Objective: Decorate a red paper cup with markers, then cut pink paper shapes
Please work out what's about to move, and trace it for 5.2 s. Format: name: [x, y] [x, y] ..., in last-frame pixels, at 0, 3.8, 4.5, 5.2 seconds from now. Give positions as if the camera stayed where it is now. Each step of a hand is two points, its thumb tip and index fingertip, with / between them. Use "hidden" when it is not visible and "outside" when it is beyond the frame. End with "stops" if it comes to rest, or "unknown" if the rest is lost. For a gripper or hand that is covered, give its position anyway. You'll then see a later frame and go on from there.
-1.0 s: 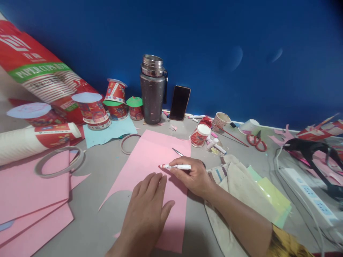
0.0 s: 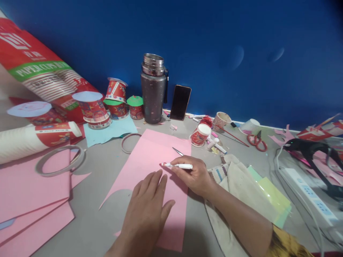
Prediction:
white marker with red tip: [178, 166] [240, 114] [181, 159] [180, 161]
right hand: [170, 166]/[168, 169] [245, 103]/[235, 114] [176, 160]/[177, 161] [175, 162]/[176, 163]

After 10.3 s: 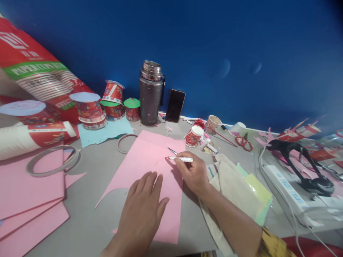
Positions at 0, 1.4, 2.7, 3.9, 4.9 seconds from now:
white marker with red tip: [180, 158] [183, 158] [173, 165] stops
right hand: [174, 158]/[173, 159] [180, 157]/[178, 160] [169, 163]/[166, 166] [168, 162]/[164, 164] [169, 164]/[167, 167]

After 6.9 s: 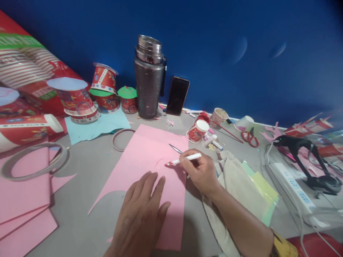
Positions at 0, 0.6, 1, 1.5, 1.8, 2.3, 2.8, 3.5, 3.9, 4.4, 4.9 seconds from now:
white marker with red tip: [184, 160] [187, 155] [187, 154] [186, 154] [186, 154] [195, 147] [201, 149] [204, 146] [201, 147] [200, 140] [199, 147]
small pink paper circle: [161, 164] [161, 164] [161, 164] [161, 164] [161, 164] [161, 164] [161, 164] [162, 163] [169, 164] [170, 154] [181, 156]
left hand: [161, 196]/[163, 179] [162, 195]/[165, 180] [163, 197]/[165, 179] [163, 197]/[165, 180] [162, 198]/[165, 180] [163, 196]/[163, 182] [163, 174]/[152, 163] [163, 174]/[156, 159] [164, 173]/[161, 158] [174, 164]/[166, 140] [184, 169]/[178, 158]
right hand: [181, 158]/[180, 162] [184, 154]/[183, 159] [184, 154]/[183, 158] [182, 154]/[180, 158] [183, 153]/[181, 156] [191, 147]/[188, 146] [199, 150]/[193, 147] [202, 146]/[195, 143] [199, 147]/[191, 143] [197, 156]/[194, 144] [193, 158]/[194, 147]

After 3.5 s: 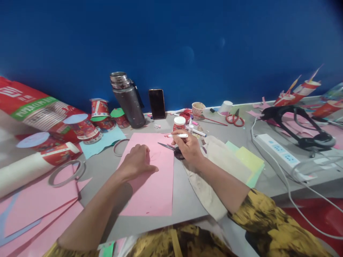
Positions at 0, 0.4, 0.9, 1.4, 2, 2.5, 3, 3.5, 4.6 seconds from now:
white marker with red tip: [176, 136] [175, 137] [170, 132] [172, 137] [172, 138] [175, 140] [171, 146] stops
small pink paper circle: [153, 158] [157, 157] [151, 147] [157, 146] [155, 146] [154, 148] stops
left hand: [156, 166]/[148, 156] [155, 165]/[151, 154] [155, 154]/[150, 139] [160, 155]/[159, 149] [159, 153]/[156, 156] [157, 154]/[155, 158] [159, 154]/[159, 158] [158, 156]/[158, 160] [159, 156]/[157, 161]
right hand: [173, 135]/[170, 135] [171, 137]/[168, 136] [168, 143]/[168, 136] [167, 146]/[169, 138] [166, 145]/[170, 139] [174, 140]/[172, 139] [169, 147]/[165, 147] stops

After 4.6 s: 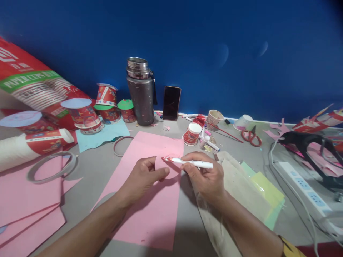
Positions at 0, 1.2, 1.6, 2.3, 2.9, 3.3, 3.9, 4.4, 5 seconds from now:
white marker with red tip: [188, 162] [189, 163] [192, 160] [189, 162] [201, 156] [196, 162] [193, 164] [191, 164] [179, 157]
small pink paper circle: [169, 162] [170, 164] [170, 163] [169, 163] [170, 163] [168, 162] [168, 162] [169, 162] [152, 150]
left hand: [169, 170]/[166, 176] [170, 171]/[166, 176] [170, 170]/[165, 177] [171, 171]/[166, 177] [172, 171]/[166, 176] [171, 169]/[168, 170] [170, 170]/[165, 176] [170, 170]/[164, 178] [157, 155]/[151, 163]
right hand: [185, 162]/[182, 163] [186, 162]/[182, 163] [189, 161]/[185, 161] [187, 162]/[183, 163] [197, 154]/[195, 158] [192, 161]/[190, 165] [190, 163]/[187, 166] [189, 162]/[184, 166] [178, 163]/[173, 157]

